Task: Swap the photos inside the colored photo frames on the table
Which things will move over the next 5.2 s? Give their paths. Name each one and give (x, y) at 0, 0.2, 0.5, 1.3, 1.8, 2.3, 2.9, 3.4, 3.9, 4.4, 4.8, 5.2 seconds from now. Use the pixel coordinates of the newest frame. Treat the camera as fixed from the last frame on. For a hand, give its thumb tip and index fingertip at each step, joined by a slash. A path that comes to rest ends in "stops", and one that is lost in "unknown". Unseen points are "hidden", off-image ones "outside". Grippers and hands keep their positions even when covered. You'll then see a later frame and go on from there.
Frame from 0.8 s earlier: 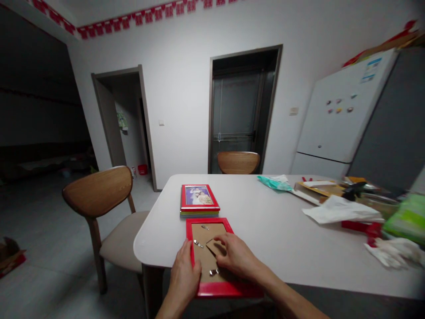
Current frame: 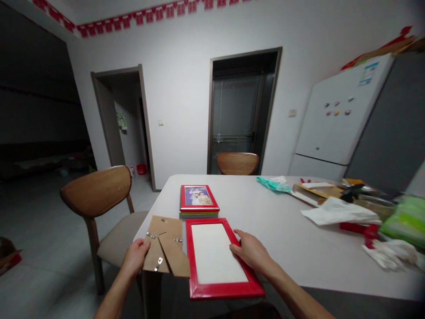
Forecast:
red photo frame: (218, 254) (221, 256) (226, 249) (230, 251) (229, 254) (229, 253) (232, 257) (230, 257) (230, 255) (224, 252) stops
wedding photo of couple with red dress: (216, 253) (216, 253) (223, 246) (191, 248) (196, 250) (195, 249) (203, 229) (237, 245) (228, 247) (224, 250) stops
left hand: (153, 240)/(151, 246) (153, 247)/(151, 240) (198, 259)/(193, 239) (176, 259)/(171, 245) (187, 273)/(187, 253) (190, 272)/(200, 252) (192, 234)/(193, 226) (210, 262)/(203, 243) (220, 292)/(215, 258) (224, 296)/(216, 262) (161, 280)/(160, 247) (159, 267)/(160, 249)
right hand: (236, 244)/(233, 232) (239, 243)/(235, 230) (240, 233)/(240, 220) (246, 238)/(242, 228) (246, 237)/(243, 233) (246, 238)/(243, 233) (218, 238)/(213, 239) (244, 231)/(239, 224) (236, 233)/(228, 228) (235, 238)/(235, 237) (201, 245)/(200, 236) (175, 267)/(174, 247)

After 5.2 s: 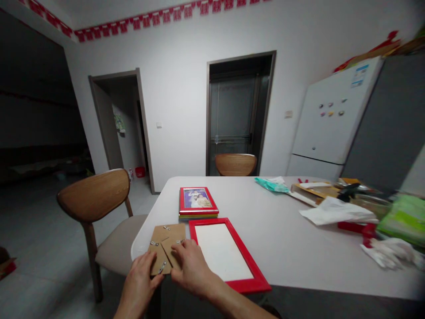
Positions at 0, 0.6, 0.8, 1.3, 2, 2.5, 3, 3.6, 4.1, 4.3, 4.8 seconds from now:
red photo frame: (221, 253) (218, 251) (216, 251) (208, 250) (208, 250) (209, 252) (209, 251) (210, 255) (210, 257) (211, 257) (216, 233)
brown cardboard frame backing: (167, 249) (218, 252) (218, 251) (207, 247) (208, 248) (209, 252) (207, 250) (205, 254) (205, 256) (206, 256) (218, 231)
left hand: (158, 271)/(159, 252) (218, 279)/(218, 267) (217, 282)/(215, 268) (209, 290)/(203, 270) (208, 291)/(202, 263) (209, 292)/(203, 265) (207, 295)/(202, 262) (207, 300)/(201, 266) (208, 304)/(201, 267) (216, 314)/(210, 276) (220, 266)/(218, 253)
right hand: (175, 270)/(173, 250) (243, 266)/(230, 254) (235, 267)/(224, 256) (212, 283)/(208, 280) (222, 245)/(222, 249) (223, 250)/(222, 253) (203, 250)/(199, 250) (200, 236)/(196, 233) (201, 224)/(203, 225) (206, 222)/(205, 225) (223, 239)/(213, 237)

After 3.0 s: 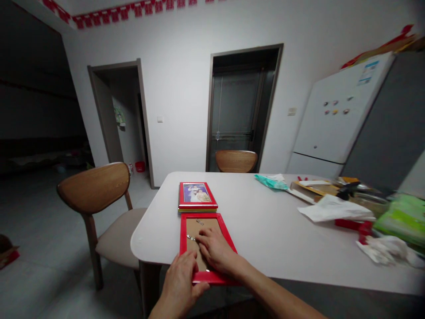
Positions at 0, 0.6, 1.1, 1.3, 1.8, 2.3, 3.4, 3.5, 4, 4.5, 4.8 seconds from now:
red photo frame: (207, 245) (208, 249) (208, 251) (209, 251) (215, 227) (259, 231) (264, 233) stops
brown cardboard frame backing: (206, 244) (205, 247) (206, 250) (207, 249) (212, 225) hidden hidden hidden hidden hidden hidden
red photo frame with purple picture: (197, 194) (197, 194) (197, 194) (197, 194) (197, 194) (197, 194) (197, 193) (198, 195) (203, 199) (207, 232) (214, 253)
left hand: (205, 287)/(200, 256) (205, 292)/(200, 259) (205, 296)/(199, 260) (213, 304)/(208, 269) (218, 259)/(217, 247) (245, 253)/(235, 232) (187, 211)/(183, 200) (188, 213)/(183, 202) (189, 222)/(185, 213) (204, 229)/(195, 209) (188, 249)/(180, 230)
right hand: (201, 244)/(197, 244) (199, 230)/(195, 227) (200, 219)/(202, 220) (206, 217)/(204, 220) (222, 234)/(212, 232) (273, 226)/(266, 217) (213, 201)/(212, 202) (213, 203)/(212, 205) (224, 199)/(221, 197) (216, 268)/(211, 238) (198, 298)/(185, 271)

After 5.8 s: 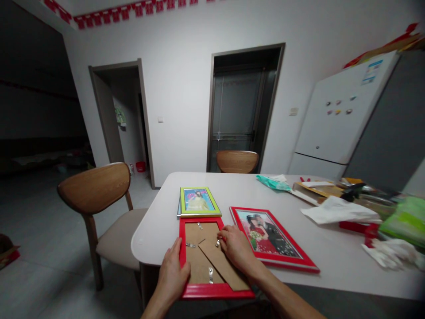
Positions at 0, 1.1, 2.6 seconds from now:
red photo frame with purple picture: (210, 255) (209, 254) (216, 274)
brown cardboard frame backing: (209, 253) (208, 252) (189, 243)
left hand: (185, 261)/(180, 238) (185, 261)/(181, 238) (168, 238)/(168, 231)
right hand: (220, 237)/(216, 239) (192, 239)/(190, 239) (205, 240)/(201, 228)

